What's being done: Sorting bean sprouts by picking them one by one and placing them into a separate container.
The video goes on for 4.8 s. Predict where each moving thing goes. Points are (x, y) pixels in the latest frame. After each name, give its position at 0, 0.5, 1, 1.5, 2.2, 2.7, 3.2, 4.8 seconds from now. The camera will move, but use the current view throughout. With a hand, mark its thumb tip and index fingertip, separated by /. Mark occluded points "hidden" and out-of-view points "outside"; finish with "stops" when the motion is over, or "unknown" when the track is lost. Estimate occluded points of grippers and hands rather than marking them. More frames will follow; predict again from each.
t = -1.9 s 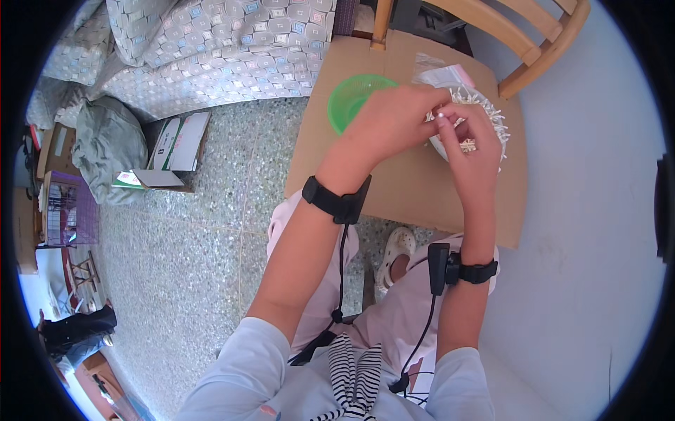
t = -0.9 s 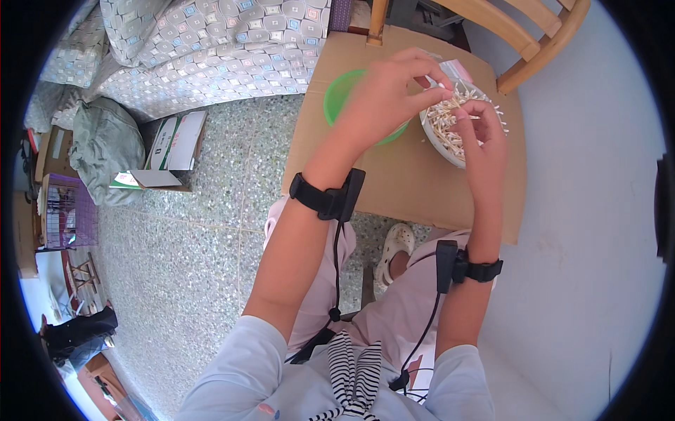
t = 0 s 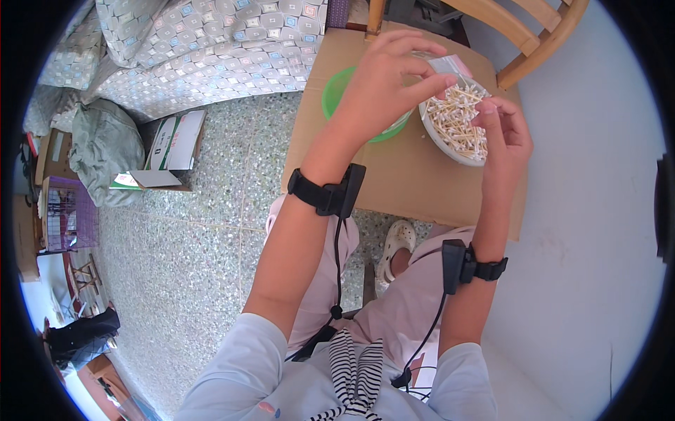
cotton swab: (471, 94) (462, 92) (462, 90) (432, 120) hidden hidden hidden hidden
left hand: (447, 90)/(434, 93) (441, 93)/(436, 83) (445, 98)/(445, 74) (396, 119)/(384, 111) (409, 107)/(404, 106) (405, 104)/(391, 104) (416, 95)/(406, 93) (434, 94)/(432, 82)
right hand: (483, 105)/(483, 100) (476, 107)/(479, 98) (475, 108)/(478, 99) (448, 123)/(450, 118) (425, 114)/(429, 96) (458, 125)/(457, 112) (455, 136)/(457, 121) (463, 105)/(466, 103)

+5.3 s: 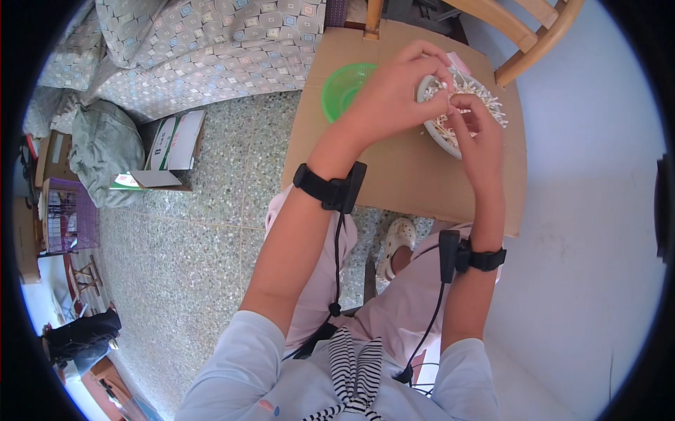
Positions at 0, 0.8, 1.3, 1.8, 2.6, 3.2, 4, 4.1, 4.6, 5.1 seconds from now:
cotton swab: (449, 99) (468, 95) (462, 93) (439, 110) hidden hidden hidden hidden hidden hidden
cotton swab: hidden hidden hidden hidden hidden hidden (465, 100) (460, 102) (435, 99) (465, 85)
left hand: (449, 102)/(447, 91) (444, 94)/(437, 85) (443, 96)/(438, 83) (404, 103)/(390, 91) (406, 105)/(396, 99) (410, 85)/(401, 81) (454, 107)/(453, 89) (453, 120)/(455, 107) (434, 106)/(436, 91) (442, 89)/(435, 78)
right hand: (446, 110)/(449, 105) (468, 103)/(471, 96) (465, 104)/(468, 95) (450, 118)/(453, 114) (446, 113)/(451, 94) (456, 139)/(460, 130) (477, 99)/(474, 91) (474, 100)/(472, 91) (438, 103)/(435, 90) (481, 93)/(475, 89)

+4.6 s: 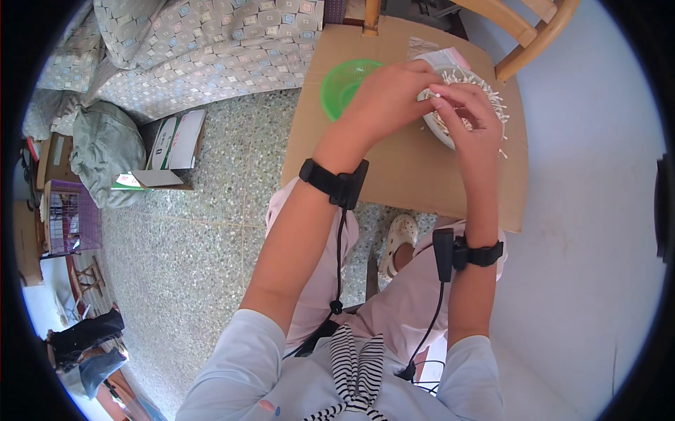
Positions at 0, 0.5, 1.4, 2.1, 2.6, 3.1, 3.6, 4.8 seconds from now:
cotton swab: (435, 96) (465, 82) (462, 79) (474, 79) (480, 86) (440, 102) (420, 98) hidden
left hand: (434, 103)/(436, 88) (442, 86)/(434, 75) (450, 80)/(446, 70) (455, 83)/(459, 69) (450, 83)/(450, 69) (410, 106)/(398, 97) (418, 100)/(405, 99) (411, 88)/(409, 80)
right hand: (438, 100)/(435, 87) (481, 90)/(475, 86) (465, 97)/(472, 97) (487, 94)/(486, 85) (488, 95)/(490, 82) (456, 106)/(457, 95) (425, 105)/(428, 86) (445, 117)/(449, 114)

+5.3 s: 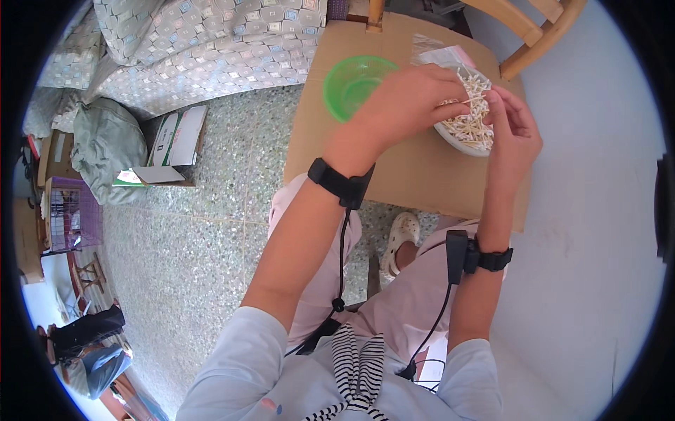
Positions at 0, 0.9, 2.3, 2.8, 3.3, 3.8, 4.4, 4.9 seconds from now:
cotton swab: (475, 99) (461, 82) (480, 85) (472, 82) (445, 93) (426, 98) hidden hidden
small clear bag of cotton swabs: (406, 109) (406, 109) (406, 109) (406, 109) (406, 109) (416, 111) stops
left hand: (463, 116)/(460, 98) (452, 83)/(451, 76) (455, 88)/(453, 76) (453, 88)/(454, 79) (412, 93)/(400, 82) (418, 104)/(406, 98) (430, 92)/(418, 92) (428, 88)/(416, 86)
right hand: (488, 95)/(489, 90) (464, 95)/(468, 92) (485, 94)/(483, 82) (481, 95)/(481, 82) (465, 102)/(464, 94) (433, 107)/(432, 99) (437, 94)/(434, 91) (448, 94)/(452, 79)

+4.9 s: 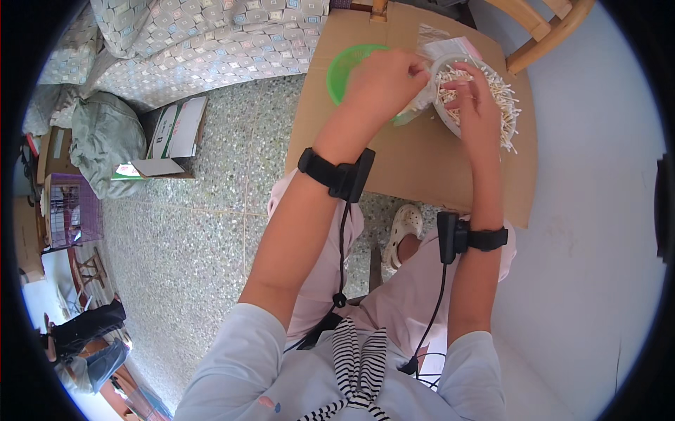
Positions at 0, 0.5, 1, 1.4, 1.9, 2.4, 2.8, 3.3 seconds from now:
cotton swab: hidden hidden hidden hidden hidden hidden (494, 122) (493, 98)
left hand: (433, 78)/(420, 77) (421, 82)/(402, 80) (421, 70)/(404, 69) (422, 74)/(409, 73) (423, 75)/(411, 74) (424, 78)/(413, 76) (423, 78)/(413, 77) (433, 75)/(418, 73)
right hand: (453, 85)/(457, 71) (463, 117)/(462, 104) (469, 108)/(471, 105) (499, 124)/(501, 115) (493, 144)/(500, 132) (491, 126)/(492, 119) (489, 124)/(490, 120) (492, 99)/(490, 96)

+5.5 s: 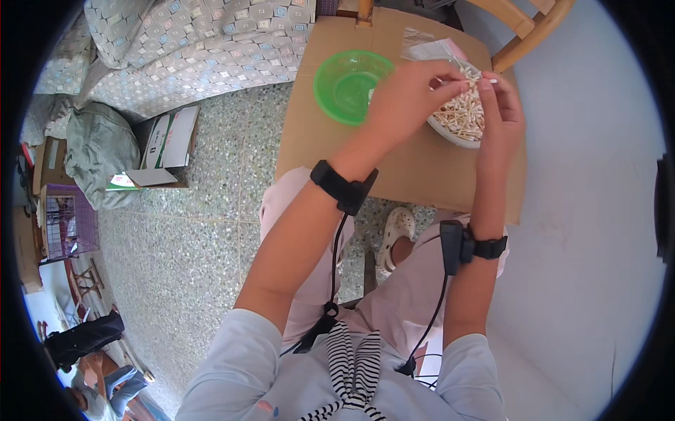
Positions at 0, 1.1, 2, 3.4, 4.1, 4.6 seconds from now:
cotton swab: (475, 81) (459, 69) (482, 79) (424, 93) hidden hidden
small clear bag of cotton swabs: (372, 96) hidden hidden (401, 101) (403, 93) (406, 95)
left hand: (462, 92)/(457, 85) (454, 74)/(441, 62) (457, 88)/(451, 77) (403, 92)/(386, 84) (408, 85)/(394, 81) (408, 80)/(392, 71)
right hand: (480, 81)/(479, 73) (462, 86)/(463, 83) (479, 84)/(482, 78) (440, 101)/(445, 96) (453, 105)/(454, 89) (446, 111)/(450, 106)

